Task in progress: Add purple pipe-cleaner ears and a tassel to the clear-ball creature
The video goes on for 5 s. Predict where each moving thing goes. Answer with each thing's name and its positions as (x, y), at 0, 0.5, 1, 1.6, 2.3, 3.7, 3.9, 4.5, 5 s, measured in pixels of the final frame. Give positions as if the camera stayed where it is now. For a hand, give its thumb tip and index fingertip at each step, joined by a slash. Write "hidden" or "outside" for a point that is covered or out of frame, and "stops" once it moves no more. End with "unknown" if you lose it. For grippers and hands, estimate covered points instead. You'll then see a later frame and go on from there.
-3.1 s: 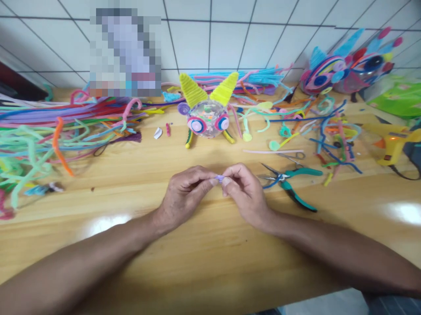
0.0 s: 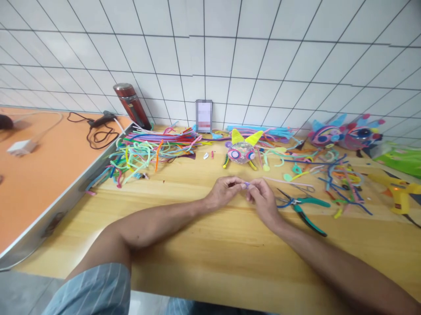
purple pipe-cleaner coil: (247, 185) (247, 186) (249, 189) (256, 198) (255, 195) (253, 193) stops
left hand: (249, 186)/(247, 189) (248, 187)/(247, 189) (248, 190)/(249, 193) (250, 200)/(259, 198) (250, 197)/(256, 197) (250, 194)/(253, 195) stops
right hand: (248, 184)/(250, 189) (248, 185)/(249, 189) (251, 190)/(251, 193) (258, 200)/(259, 199) (256, 197)/(253, 194) (254, 195)/(255, 193) stops

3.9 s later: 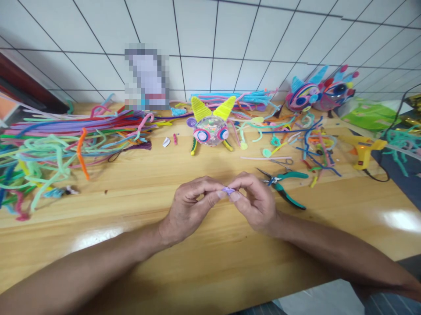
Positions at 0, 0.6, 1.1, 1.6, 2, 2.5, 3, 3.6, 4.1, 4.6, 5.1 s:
purple pipe-cleaner coil: (229, 191) (229, 190) (228, 188) (226, 186) (223, 184) (224, 182) (224, 181) (224, 184) stops
left hand: (224, 193)/(228, 194) (225, 194)/(228, 195) (225, 191)/(227, 192) (224, 189)/(225, 190) (225, 188)/(224, 190) (223, 186)/(223, 186) (225, 185)/(223, 186) (224, 186)/(222, 186) stops
right hand: (230, 192)/(230, 192) (230, 191)/(229, 192) (233, 190)/(227, 189) (228, 186)/(226, 188) (228, 184)/(224, 188) (225, 185)/(223, 185) (224, 185)/(222, 183) (230, 178)/(224, 184) (228, 180)/(226, 186) (228, 179)/(224, 184) (227, 183)/(229, 185)

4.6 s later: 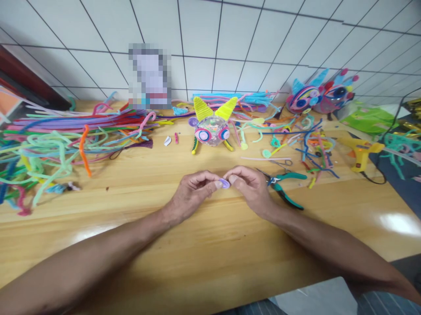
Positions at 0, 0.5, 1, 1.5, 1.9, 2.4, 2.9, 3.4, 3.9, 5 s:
left hand: (225, 185)/(224, 186) (225, 187)/(224, 188) (222, 183)/(221, 183) (222, 183)/(222, 184) (222, 183)/(222, 184) (223, 183)/(222, 185) (222, 183)/(221, 184) (221, 184)/(221, 184) (221, 183)/(221, 185) (216, 182)/(218, 186)
right hand: (229, 178)/(225, 183) (227, 183)/(229, 185) (229, 180)/(227, 176) (225, 183)/(223, 176) (224, 183)/(222, 178) stops

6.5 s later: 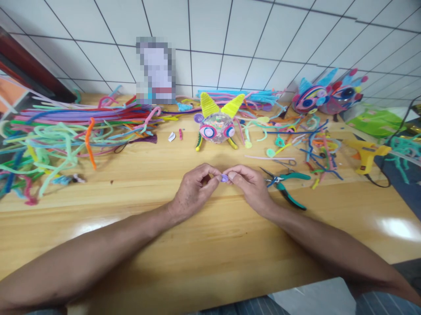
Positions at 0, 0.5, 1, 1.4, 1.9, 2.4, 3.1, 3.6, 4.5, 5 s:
left hand: (219, 177)/(222, 180) (220, 178)/(221, 180) (220, 178)/(221, 180) (220, 177)/(220, 180) (220, 178)/(221, 181) (221, 179)/(221, 181) (221, 179)/(221, 182) (221, 177)/(220, 178) (221, 179)/(221, 170) (227, 182)/(225, 173)

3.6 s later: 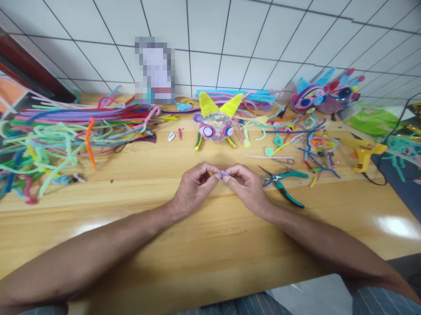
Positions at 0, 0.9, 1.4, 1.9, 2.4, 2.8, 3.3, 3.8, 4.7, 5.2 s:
left hand: (220, 176)/(219, 177) (220, 177)/(220, 169) (226, 180)/(224, 171) (225, 178)/(220, 181) (223, 176)/(220, 178) (226, 178)/(221, 180) (225, 175)/(222, 179) (228, 172)/(220, 177) (227, 175)/(223, 179) (225, 173)/(224, 178)
right hand: (223, 177)/(224, 179) (224, 178)/(226, 181) (223, 179)/(226, 184) (223, 179)/(226, 183) (227, 174)/(225, 177) (226, 176)/(226, 180) (226, 173)/(227, 179) (228, 169)/(227, 175) (227, 172)/(229, 178) (226, 173)/(229, 175)

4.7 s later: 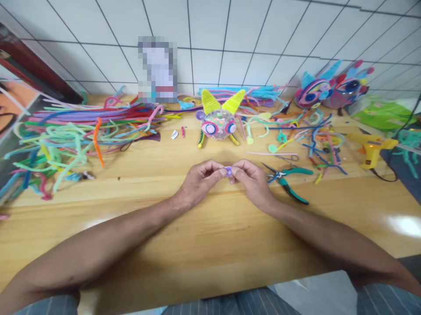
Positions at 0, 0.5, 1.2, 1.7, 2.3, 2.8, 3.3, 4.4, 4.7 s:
right hand: (229, 168)/(232, 175) (228, 170)/(232, 171) (228, 173)/(229, 169) (230, 170)/(231, 169) (230, 171)/(228, 169) (229, 171)/(229, 166) (230, 170)/(230, 167) stops

